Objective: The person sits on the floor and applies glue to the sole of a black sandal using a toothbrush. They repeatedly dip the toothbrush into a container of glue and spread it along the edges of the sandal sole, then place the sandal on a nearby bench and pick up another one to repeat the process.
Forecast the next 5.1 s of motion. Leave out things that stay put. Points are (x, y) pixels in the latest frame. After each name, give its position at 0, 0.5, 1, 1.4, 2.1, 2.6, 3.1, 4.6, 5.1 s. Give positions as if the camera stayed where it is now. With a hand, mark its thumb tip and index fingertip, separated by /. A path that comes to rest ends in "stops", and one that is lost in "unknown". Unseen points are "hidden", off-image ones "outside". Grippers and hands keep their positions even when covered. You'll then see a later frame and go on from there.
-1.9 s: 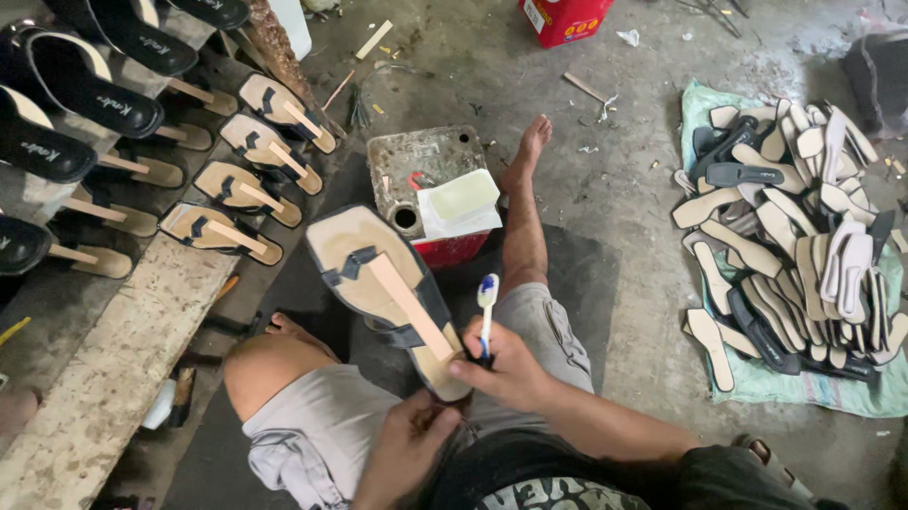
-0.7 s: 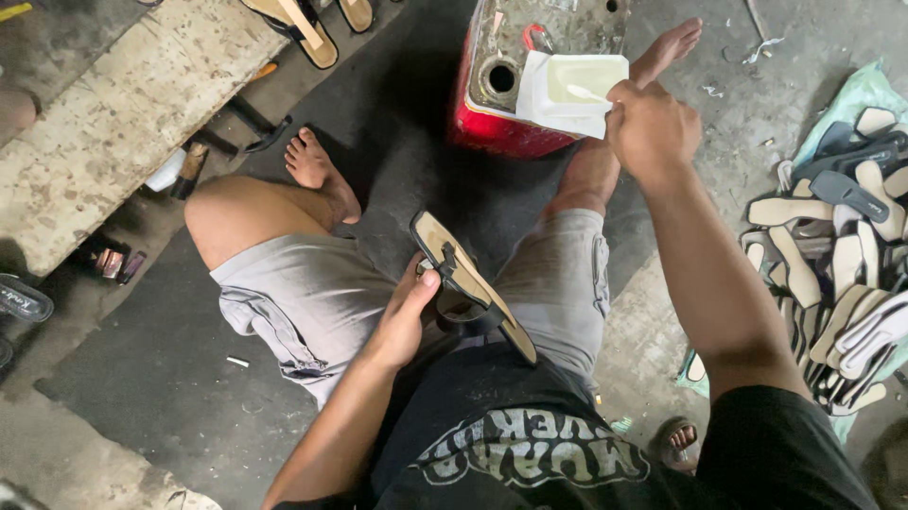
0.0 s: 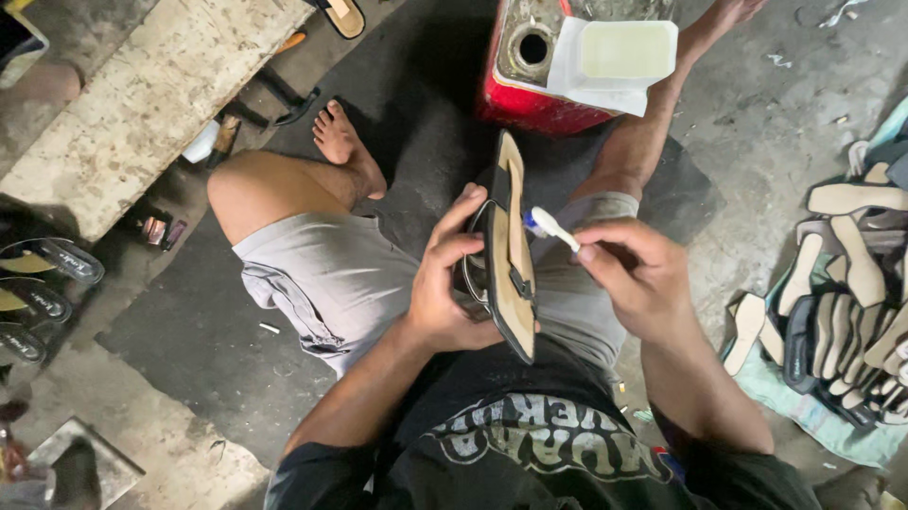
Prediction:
white and blue toothbrush: (570, 241) (571, 245) (571, 260) (570, 316) (571, 327) (578, 333) (650, 78) (582, 271) (591, 264)
black sandal with tan underside: (509, 248) (527, 258) (533, 262) (528, 252) (526, 261) (527, 273) (502, 260) (542, 284) (546, 313)
left hand: (534, 319)/(478, 236) (536, 334)/(508, 280) (540, 340)/(503, 297) (542, 330)/(501, 282) (541, 335)/(499, 271) (539, 343)/(499, 260) (456, 249)/(462, 200) (533, 330)/(519, 229) (516, 331)/(531, 232)
right hand: (586, 250)/(581, 237) (589, 254)/(589, 243) (584, 267)/(589, 257) (580, 318)/(582, 308) (576, 323)/(581, 314) (583, 328)/(585, 317) (661, 91)/(659, 79) (581, 271)/(595, 262) (594, 261)/(610, 251)

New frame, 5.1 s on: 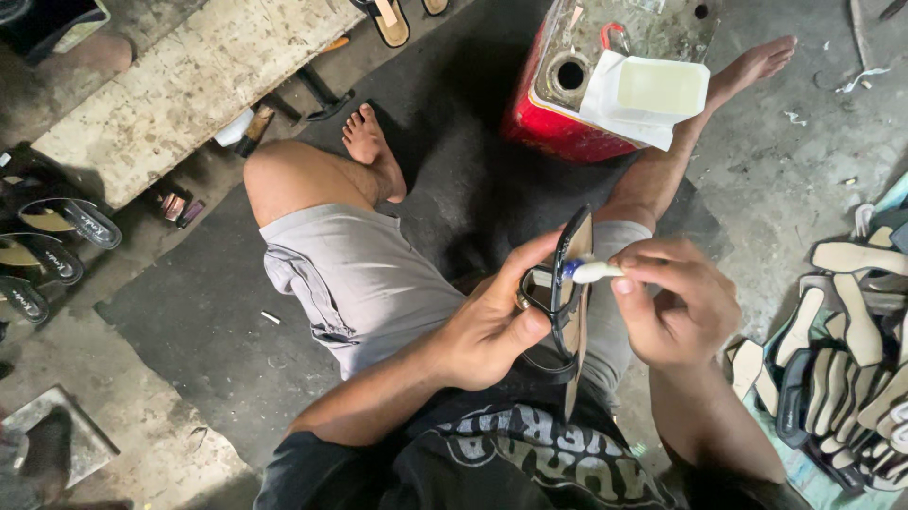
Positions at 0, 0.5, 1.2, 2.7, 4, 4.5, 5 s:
white and blue toothbrush: (614, 269) (610, 285) (618, 304) (610, 313) (674, 110) (645, 208) (607, 236)
black sandal with tan underside: (570, 309) (561, 321) (556, 314) (510, 278) (490, 231) (525, 236) (555, 257)
left hand: (543, 321)/(560, 233) (534, 311)/(555, 233) (523, 293)/(546, 215) (423, 218)/(503, 194) (460, 222)/(509, 234) (488, 234)/(540, 249) (518, 262)/(557, 308)
right hand: (617, 267)/(635, 258) (613, 278)/(632, 272) (624, 294)/(633, 287) (614, 324)/(619, 305) (681, 117)/(681, 104) (655, 222)/(655, 206) (615, 240)/(627, 232)

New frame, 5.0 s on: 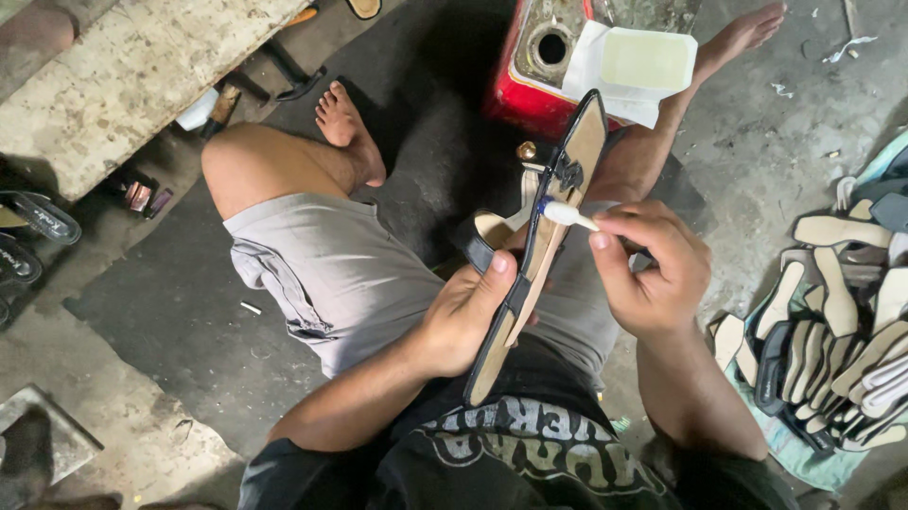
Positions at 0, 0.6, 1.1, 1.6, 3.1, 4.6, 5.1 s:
white and blue toothbrush: (590, 224) (570, 266) (565, 274) (555, 286) (678, 271) (572, 264) (561, 280)
black sandal with tan underside: (536, 248) (528, 218) (515, 201) (481, 190) (558, 200) (521, 202) (521, 198)
left hand: (497, 256)/(540, 301) (487, 254)/(523, 200) (478, 247)/(508, 186) (464, 249)/(471, 175) (528, 261)/(517, 202) (522, 238)/(497, 236) (517, 241)/(507, 237)
right hand: (598, 228)/(610, 220) (574, 265)/(584, 260) (571, 276)/(580, 271) (563, 287)/(567, 277) (610, 249)/(640, 245) (584, 281)/(579, 257) (565, 288)/(570, 271)

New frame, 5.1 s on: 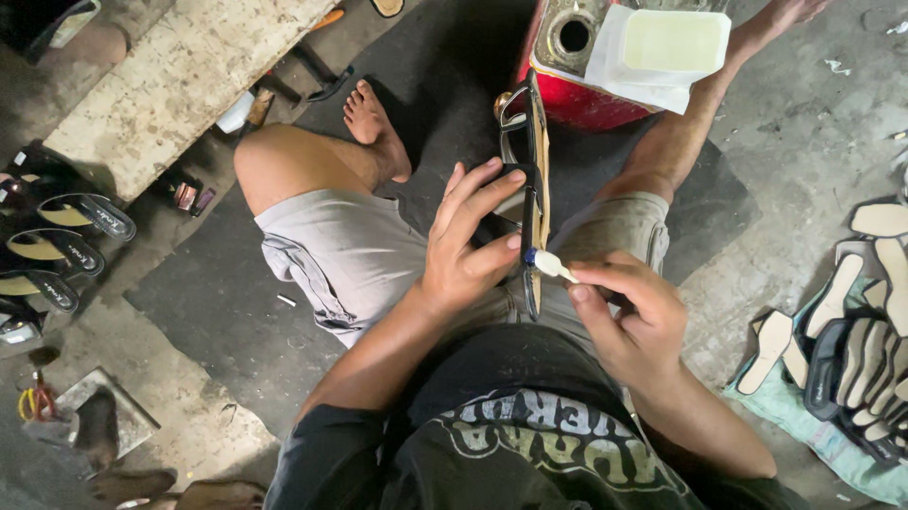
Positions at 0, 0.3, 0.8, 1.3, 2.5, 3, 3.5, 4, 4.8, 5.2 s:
white and blue toothbrush: (572, 278) (573, 289) (623, 234) (633, 236) (593, 267) (593, 274) (596, 289) hidden hidden hidden
black sandal with tan underside: (531, 195) (523, 203) (585, 261) (576, 272) (512, 264) (518, 265) (439, 214) (564, 235) (560, 241) (605, 231)
left hand: (528, 239)/(515, 234) (544, 234)/(515, 207) (564, 321)/(569, 222) (555, 315)/(570, 219) (509, 252)/(530, 186) (511, 247)/(538, 197) (429, 173)/(465, 134) (555, 291)/(496, 219) (530, 294)/(499, 276) (520, 266)/(487, 216)
right hand: (576, 286)/(581, 269) (575, 293)/(580, 282) (625, 246)/(634, 228) (631, 240)/(642, 227) (592, 269)/(603, 261) (599, 264)/(603, 254) (606, 295)/(597, 274) (628, 218)/(590, 203) (617, 212)/(570, 188) (649, 186)/(600, 176)

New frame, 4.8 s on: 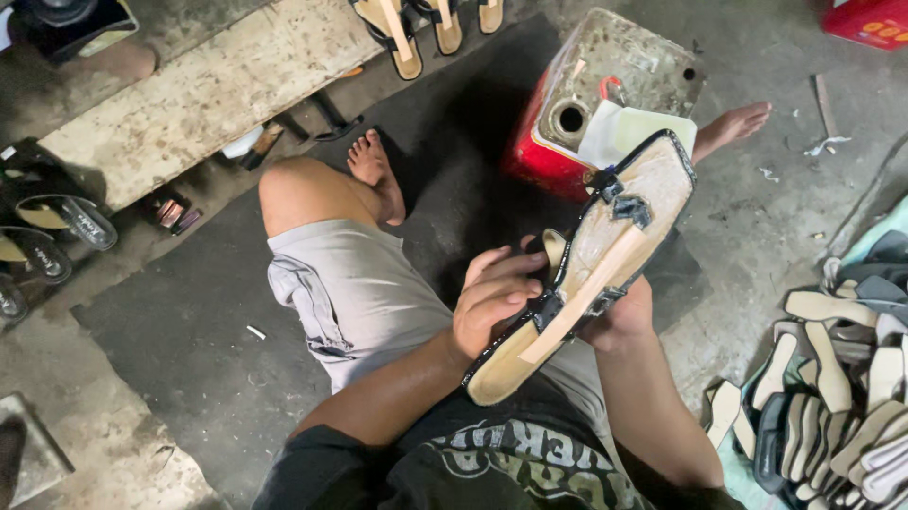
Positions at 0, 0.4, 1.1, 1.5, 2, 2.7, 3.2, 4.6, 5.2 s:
white and blue toothbrush: hidden hidden (618, 222) (576, 262) (568, 245) (554, 231) (561, 224) (610, 213) (635, 279)
black sandal with tan underside: (589, 266) (606, 267) (419, 102) (329, 24) (347, 28) (378, 20) stops
black sandal with tan underside: hidden hidden hidden hidden hidden hidden hidden (506, 149) (568, 205)
left hand: (537, 320)/(517, 299) (534, 293)/(517, 242) (381, 114)/(387, 86) (308, 47)/(301, 24) (322, 46)/(322, 16) (234, 123)/(204, 121) (103, 203)/(12, 246) (499, 203)/(472, 162) (581, 193)/(552, 119)
right hand: (614, 257)/(573, 233) (641, 237)/(600, 225) (601, 222)/(597, 226) (557, 269)/(557, 271) (549, 253)/(549, 257) (533, 238)/(536, 239) (533, 233)/(534, 245) (567, 276)/(568, 240) (584, 290)/(628, 268)

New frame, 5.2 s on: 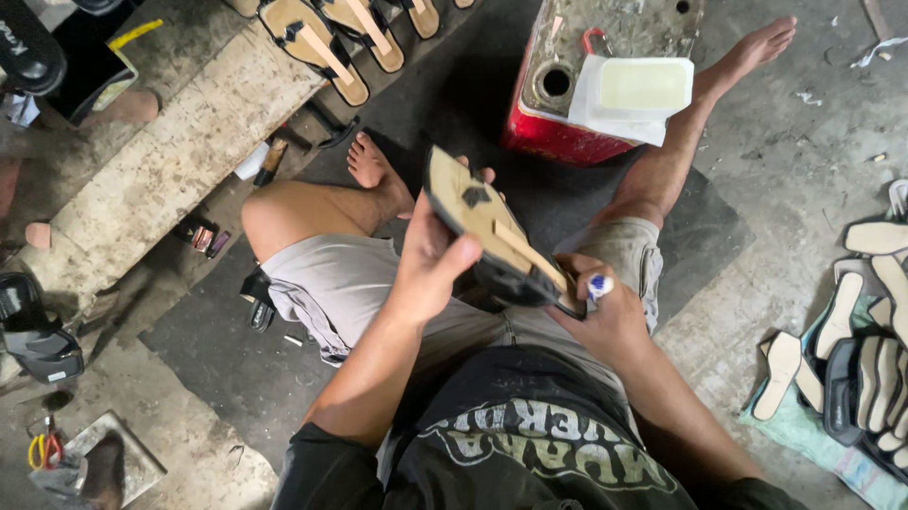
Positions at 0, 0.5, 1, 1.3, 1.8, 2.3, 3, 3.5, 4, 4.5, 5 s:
white and blue toothbrush: (594, 295) (656, 124) (670, 126) (643, 164) (562, 278) (568, 289) (579, 283) (581, 283) (575, 292) (576, 294) (664, 232)
black sandal with tan underside: (499, 238) (492, 257) (491, 251) (501, 228) (500, 218) (505, 219) (539, 258) (540, 281) (529, 285) (527, 295) (501, 282)
left hand: (480, 245)/(459, 161) (491, 288)/(460, 213) (511, 290)/(459, 215) (526, 277)/(471, 223) (527, 292)/(508, 284) (530, 293)/(514, 292) (550, 328)/(523, 272) (553, 349)/(520, 258) (544, 352)/(505, 245) (537, 358)/(513, 243) (473, 276)/(482, 185)
right hand: (544, 311)/(585, 285) (664, 137)/(666, 124) (682, 136)/(683, 124) (664, 182)/(657, 162) (573, 293)/(572, 274) (573, 296)/(579, 282) (581, 288)/(591, 278) (582, 286)/(591, 277) (575, 292)/(582, 281) (577, 292)/(586, 282) (672, 252)/(679, 228)

